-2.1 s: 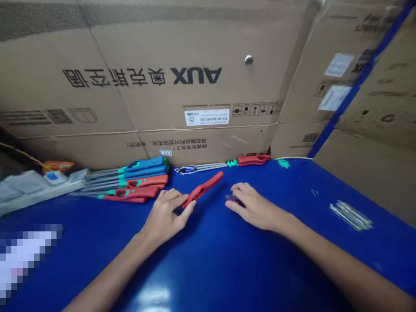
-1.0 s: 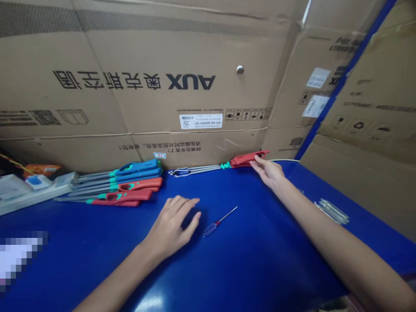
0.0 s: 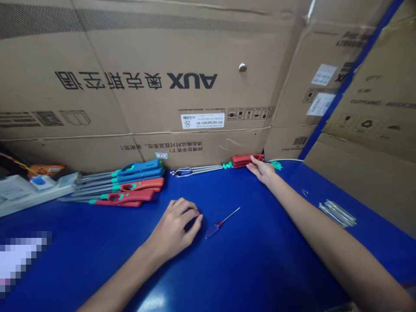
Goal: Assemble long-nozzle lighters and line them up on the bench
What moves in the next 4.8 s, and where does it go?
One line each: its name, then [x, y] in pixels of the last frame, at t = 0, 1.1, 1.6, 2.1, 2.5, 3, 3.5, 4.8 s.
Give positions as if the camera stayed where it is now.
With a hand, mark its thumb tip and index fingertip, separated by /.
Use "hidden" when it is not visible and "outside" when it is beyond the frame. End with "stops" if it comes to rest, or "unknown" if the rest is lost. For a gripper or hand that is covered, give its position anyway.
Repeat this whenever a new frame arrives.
purple-handled screwdriver: [218, 225] [218, 225] [218, 225] [218, 225] [219, 228] [230, 187] [234, 200] [233, 205]
red long-nozzle lighter body: [131, 197] [131, 197] [131, 197] [131, 197] [142, 194] [208, 212] [216, 230] [214, 230]
metal lighter nozzle with wires: hidden hidden hidden hidden hidden [136, 225] [129, 260] [128, 260]
left hand: [200, 215]/[200, 220] [200, 215]/[200, 220] [200, 216]/[199, 221] [133, 204]/[137, 195] [132, 198]/[138, 191] [188, 221]/[210, 208] [219, 239]/[216, 231] [217, 240]/[216, 233]

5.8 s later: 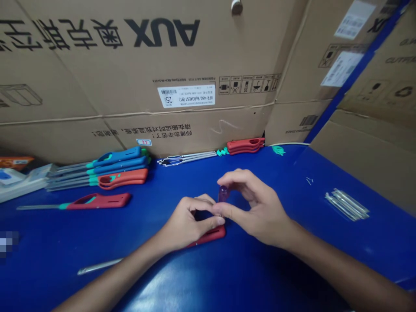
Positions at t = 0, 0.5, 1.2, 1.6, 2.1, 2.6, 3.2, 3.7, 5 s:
purple-handled screwdriver: [222, 198] [220, 200] [222, 206] [218, 200] [221, 210] [215, 207] [212, 201] [215, 206] [226, 180]
red long-nozzle lighter body: [204, 237] [203, 237] [205, 237] [207, 230] [210, 229] [213, 232] [213, 230] [214, 230] [217, 232]
metal lighter nozzle with wires: [100, 266] [97, 268] [95, 270] [95, 271] [97, 272] [96, 273] [95, 275] [95, 274] hidden
left hand: [225, 219]/[225, 222] [224, 218]/[222, 225] [225, 223]/[219, 225] [220, 229]/[221, 216] [220, 232]/[216, 227] [220, 234]/[229, 222] [221, 234]/[228, 220] [219, 233]/[221, 226] [217, 221]/[211, 226]
right hand: [217, 204]/[218, 187] [220, 210]/[210, 187] [213, 222]/[207, 207] [216, 215]/[209, 193] [213, 224]/[216, 226] [212, 222]/[216, 210] [216, 215]/[210, 207] [209, 225]/[213, 215] [225, 195]/[218, 189]

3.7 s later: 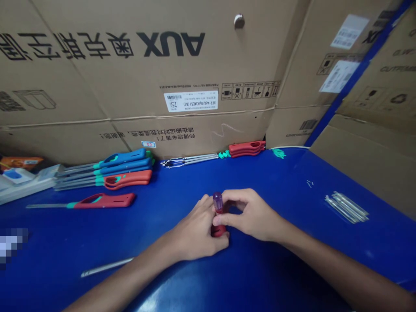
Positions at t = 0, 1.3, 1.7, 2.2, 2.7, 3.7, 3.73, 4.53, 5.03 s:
purple-handled screwdriver: [218, 206] [229, 182] [241, 177] [238, 219] [316, 172] [205, 209] [204, 213] [287, 256] [296, 224]
red long-nozzle lighter body: [217, 231] [220, 232] [214, 236] [196, 241] [196, 241] [203, 226] [202, 228] [286, 272] [294, 231]
green nozzle collar: hidden hidden hidden hidden [150, 265] [178, 228] [179, 225] [206, 184] [217, 167]
green lighter trigger: hidden hidden hidden hidden [180, 242] [202, 223] [204, 224] hidden hidden
metal lighter nozzle with wires: [106, 268] hidden hidden hidden [130, 274] [135, 225] [134, 226] [215, 260] [242, 212]
left hand: [222, 233]/[224, 226] [220, 221]/[214, 227] [224, 208]/[215, 220] [218, 198]/[213, 217] [183, 223]/[185, 221] [189, 231]/[190, 224] [190, 231]/[191, 225] [184, 257]/[174, 266] [217, 172]/[218, 165]
right hand: [213, 224]/[217, 215] [228, 195]/[222, 189] [237, 188]/[233, 186] [220, 212]/[217, 214] [319, 181]/[326, 185] [196, 243]/[213, 219] [198, 242]/[213, 221] [285, 284]/[288, 275] [284, 233]/[303, 237]

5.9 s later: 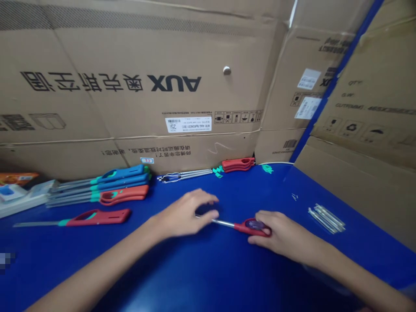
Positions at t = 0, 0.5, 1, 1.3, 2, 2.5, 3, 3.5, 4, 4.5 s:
purple-handled screwdriver: [256, 225] [205, 238] [209, 245] [205, 249] [210, 255] [212, 244] [218, 241] [228, 205] [214, 246] [216, 250]
red long-nozzle lighter body: [257, 230] [202, 242] [201, 243] [200, 243] [200, 247] [201, 242] [204, 243] [211, 242] [204, 250] [201, 251]
red lighter casing half: hidden hidden hidden hidden hidden hidden [203, 231] [224, 213] [225, 222] [225, 222]
clear lighter gas tube: hidden hidden hidden hidden hidden hidden hidden [224, 236] [205, 242] [205, 243]
green lighter trigger: hidden hidden hidden hidden [203, 250] [204, 241] [203, 241] [191, 253] stops
metal lighter nozzle with wires: [222, 223] [132, 253] [180, 251] [179, 249] [176, 244] [175, 241] [174, 244] [172, 243] [113, 264] [114, 263]
left hand: [216, 209]/[217, 200] [188, 249]/[189, 249] [189, 252]/[188, 252] [188, 252]/[185, 257] [179, 245]/[176, 259] [184, 246]/[185, 244] [183, 246]/[183, 248] [178, 245]/[178, 247] [192, 259]/[195, 248] [189, 248]/[193, 256]
right hand: [249, 239]/[264, 236] [198, 255]/[204, 243] [200, 250]/[206, 251] [201, 253]/[200, 245] [202, 255]/[211, 253] [202, 255]/[208, 249] [203, 248]/[218, 244] [216, 217]/[228, 213] [213, 248]/[212, 250] [210, 247]/[209, 254]

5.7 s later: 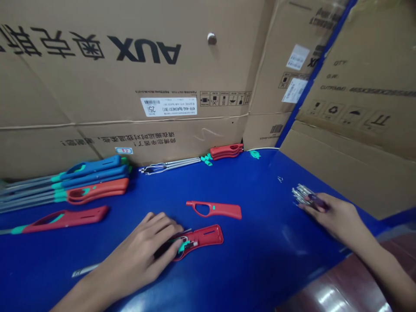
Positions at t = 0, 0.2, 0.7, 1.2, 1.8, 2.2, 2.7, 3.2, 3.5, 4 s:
purple-handled screwdriver: [316, 202] [317, 196] [317, 186] [316, 189] [318, 195] [239, 208] [187, 236] [186, 232] [182, 237] [190, 236]
clear lighter gas tube: [304, 198] [303, 193] [300, 190] [300, 192] [304, 190] hidden hidden hidden hidden hidden
green lighter trigger: [183, 247] [183, 247] [183, 247] [183, 247] [183, 247] [183, 247] [183, 247] [184, 237] [185, 243] [176, 237]
metal lighter nozzle with wires: [88, 270] [87, 269] [81, 272] [77, 274] [76, 273] [145, 252] [153, 236] [158, 237] [153, 245] hidden
left hand: [179, 243]/[185, 237] [179, 243]/[185, 237] [175, 246]/[183, 237] [173, 244]/[182, 235] [174, 245]/[182, 238] [154, 254]/[160, 246] [158, 237]/[159, 244] [155, 236]/[157, 245] [170, 247]/[171, 239] [170, 236]/[175, 241]
right hand: [300, 201]/[321, 211] [301, 195]/[323, 204] [301, 186]/[320, 196] [301, 189]/[317, 195] [307, 194]/[319, 201] [228, 209]/[248, 218] [184, 254]/[186, 236] [184, 254]/[183, 234] [185, 260]/[186, 240] [193, 237]/[185, 238]

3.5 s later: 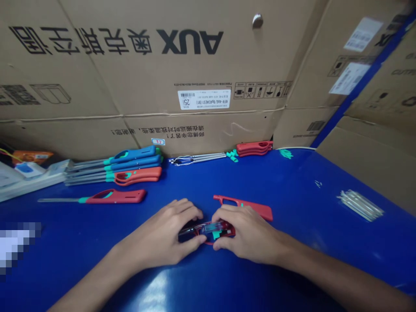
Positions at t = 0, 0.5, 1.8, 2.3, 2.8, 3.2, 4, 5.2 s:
purple-handled screwdriver: [212, 228] [220, 228] [215, 224] [221, 212] [229, 198] [235, 187] [242, 179] [240, 188]
red long-nozzle lighter body: [223, 231] [223, 227] [221, 227] [216, 225] stops
green lighter trigger: [216, 234] [208, 227] [196, 300] [196, 300] [196, 300] [196, 300] hidden hidden
metal lighter nozzle with wires: [186, 231] hidden [136, 234] [179, 223] [181, 215] [137, 163] [213, 165] [210, 157]
left hand: [201, 235]/[202, 228] [202, 225]/[206, 231] [202, 224]/[205, 231] [191, 232]/[193, 218] [184, 214]/[185, 217] [163, 172]/[161, 171] [209, 169]/[211, 170] [203, 158]/[201, 159]
right hand: [214, 251]/[216, 231] [223, 230]/[216, 229] [216, 231]/[212, 226] [218, 217]/[217, 217] [222, 202]/[217, 196] [228, 191]/[226, 189] [239, 182]/[235, 181] [237, 189]/[231, 187]

